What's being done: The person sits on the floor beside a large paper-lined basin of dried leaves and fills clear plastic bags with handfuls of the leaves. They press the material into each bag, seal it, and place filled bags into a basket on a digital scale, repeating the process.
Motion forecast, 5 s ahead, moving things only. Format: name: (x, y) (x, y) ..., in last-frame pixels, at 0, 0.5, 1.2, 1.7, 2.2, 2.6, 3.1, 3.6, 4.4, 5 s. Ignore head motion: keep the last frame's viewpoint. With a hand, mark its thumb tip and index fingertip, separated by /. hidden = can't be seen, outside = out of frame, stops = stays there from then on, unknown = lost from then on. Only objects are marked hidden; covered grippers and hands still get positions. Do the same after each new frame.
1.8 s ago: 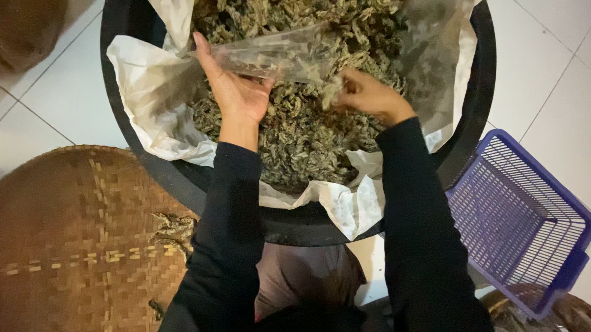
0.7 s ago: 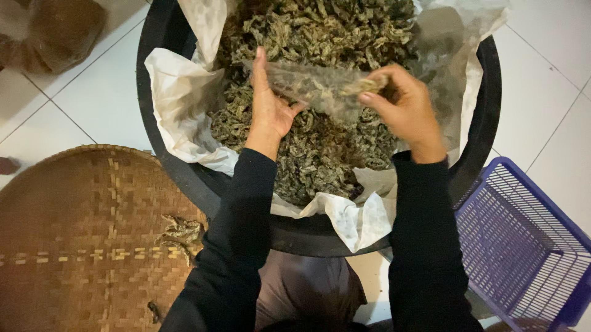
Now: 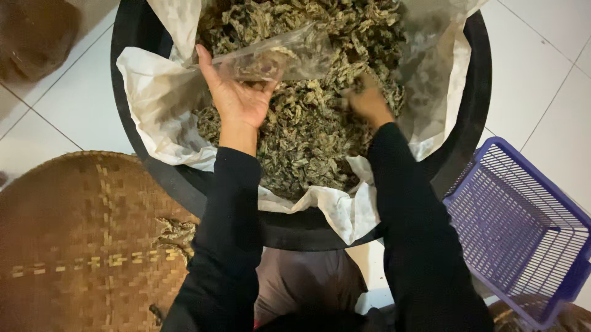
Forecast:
clear plastic bag: (272, 57) (273, 59) (275, 60) (278, 61) (276, 61) (278, 59) (277, 59) (279, 57) (308, 65) (320, 74)
left hand: (200, 55)/(236, 49) (201, 53)/(230, 58) (200, 56)/(232, 57) (199, 59)/(237, 54) (200, 59)/(237, 56) (202, 58)/(240, 51) (201, 57)/(240, 51) (203, 54)/(243, 47) (206, 63)/(249, 26) (247, 51)/(281, 45)
right hand: (344, 92)/(363, 71) (284, 134)/(277, 112) (275, 133)/(283, 98) (318, 86)/(317, 73) (321, 98)/(336, 69) (324, 87)/(328, 70) (349, 58)/(352, 49) (372, 45)/(371, 36) (337, 83)/(323, 71) (367, 102)/(334, 88)

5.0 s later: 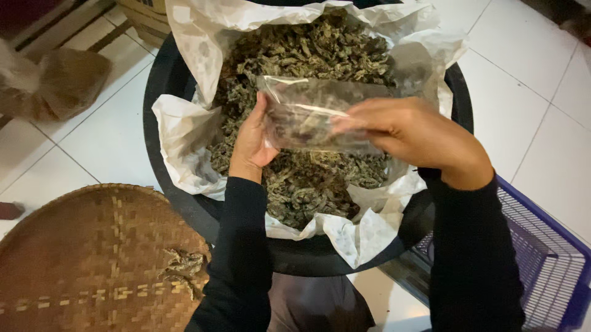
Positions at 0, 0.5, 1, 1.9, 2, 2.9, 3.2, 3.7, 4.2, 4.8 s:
clear plastic bag: (323, 114) (315, 108) (287, 82) (288, 84) (288, 84) (276, 76) (289, 78) (315, 105) (297, 90) (290, 79)
left hand: (259, 95)/(288, 89) (253, 92)/(281, 82) (231, 92)/(253, 84) (226, 94)/(248, 79) (227, 92)/(251, 76) (217, 95)/(238, 82) (227, 92)/(254, 81) (253, 90)/(280, 83) (236, 89)/(260, 79) (229, 95)/(252, 80)
right hand: (366, 138)/(337, 127) (391, 99)/(375, 92) (350, 116)/(356, 110) (347, 139)/(353, 126) (331, 153)/(338, 135) (347, 143)/(353, 140) (394, 87)/(394, 70) (365, 104)/(350, 90) (371, 48)/(364, 48) (321, 108)/(324, 103)

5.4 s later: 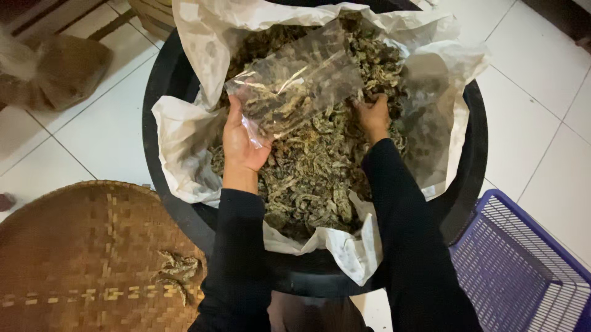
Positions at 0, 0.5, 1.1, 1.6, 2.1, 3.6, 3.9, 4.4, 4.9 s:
clear plastic bag: (295, 81) (293, 79) (307, 94) (314, 115) (286, 79) (276, 71) (277, 71) (291, 80) (301, 84)
dried leaf piece: hidden (361, 120) (395, 81) hidden hidden hidden hidden hidden hidden
dried leaf piece: hidden hidden hidden hidden hidden (314, 161) (321, 151) (384, 78) (382, 75)
left hand: (231, 95)/(254, 80) (229, 90)/(256, 75) (244, 91)/(269, 79) (280, 100)/(284, 90) (238, 90)/(253, 85) (227, 91)/(246, 79) (227, 91)/(247, 78) (240, 91)/(253, 80) (255, 91)/(261, 82)
right hand: (356, 101)/(375, 97) (372, 119)/(370, 128) (429, 97)/(422, 94) (348, 106)/(338, 98) (345, 118)/(361, 101) (324, 171)/(311, 156) (320, 149)/(319, 147) (415, 82)/(411, 76) (414, 84)/(407, 74)

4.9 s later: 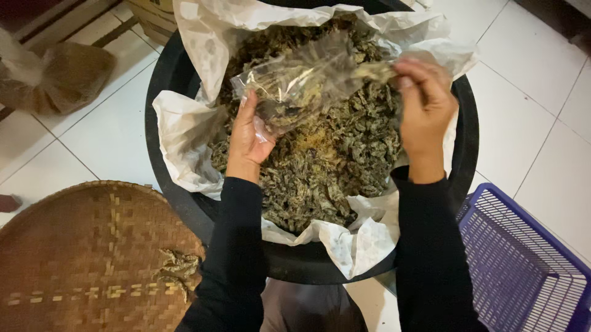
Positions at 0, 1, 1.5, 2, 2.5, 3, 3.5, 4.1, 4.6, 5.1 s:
clear plastic bag: (297, 83) (293, 92) (273, 70) (283, 74) (273, 76) (279, 75) (283, 74) (296, 84) (319, 101) (317, 108)
dried leaf piece: hidden hidden hidden hidden hidden hidden hidden (375, 74) (349, 84) hidden
left hand: (253, 91)/(259, 82) (241, 90)/(258, 89) (225, 94)/(243, 87) (233, 91)/(253, 85) (224, 91)/(241, 87) (228, 97)/(245, 91) (233, 90)/(253, 86) (247, 92)/(259, 81) (268, 98)/(276, 84) (276, 97)/(281, 99)
right hand: (405, 80)/(397, 70) (381, 74)/(371, 67) (323, 112)/(335, 83) (386, 131)/(387, 131) (318, 155)/(319, 154) (336, 99)/(337, 91) (309, 142)/(323, 135) (393, 83)/(402, 74) (377, 90)/(388, 79) (356, 102)/(344, 89)

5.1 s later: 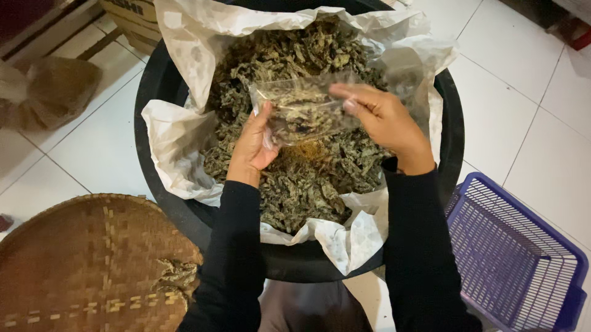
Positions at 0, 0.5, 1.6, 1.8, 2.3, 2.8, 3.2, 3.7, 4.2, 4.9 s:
clear plastic bag: (307, 110) (257, 75) (281, 84) (288, 90) (298, 94) (299, 104) (258, 76) (265, 78) (283, 85) (305, 110)
dried leaf piece: hidden hidden (384, 52) (360, 53) hidden hidden hidden hidden hidden hidden
left hand: (266, 101)/(270, 103) (213, 98)/(237, 90) (242, 96)/(245, 87) (248, 97)/(240, 92) (259, 99)/(262, 92) (260, 102)/(269, 94) (220, 96)/(238, 89) (225, 99)/(240, 91) (243, 96)/(248, 92) (269, 108)/(273, 103)
right hand: (344, 102)/(332, 89) (331, 79)/(327, 73) (410, 55)/(411, 44) (389, 59)/(391, 47) (360, 71)/(355, 59) (329, 87)/(320, 78) (340, 90)/(336, 83) (323, 116)/(320, 113) (395, 53)/(395, 49) (335, 105)/(328, 100)

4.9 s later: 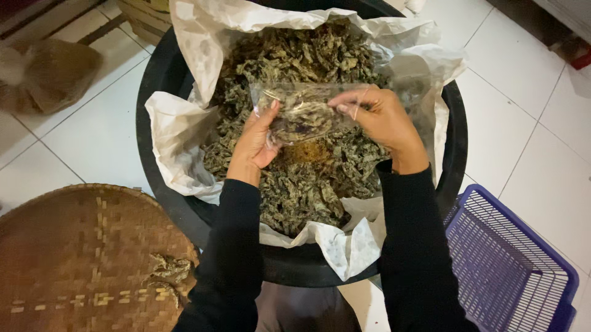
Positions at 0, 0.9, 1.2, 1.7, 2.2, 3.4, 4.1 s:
clear plastic bag: (309, 112) (295, 96) (305, 104) (304, 106) (331, 134) (451, 270) (453, 270)
dried leaf piece: hidden (354, 102) (385, 74) hidden hidden hidden hidden
left hand: (273, 106)/(277, 102) (261, 99)/(254, 95) (270, 100)/(263, 92) (271, 99)/(273, 95) (293, 110)/(314, 110) (284, 145)/(279, 136) (271, 160)/(273, 134)
right hand: (340, 109)/(333, 103) (367, 102)/(371, 93) (407, 72)/(416, 68) (336, 93)/(342, 90) (378, 129)/(398, 124) (482, 298)/(505, 305) outside

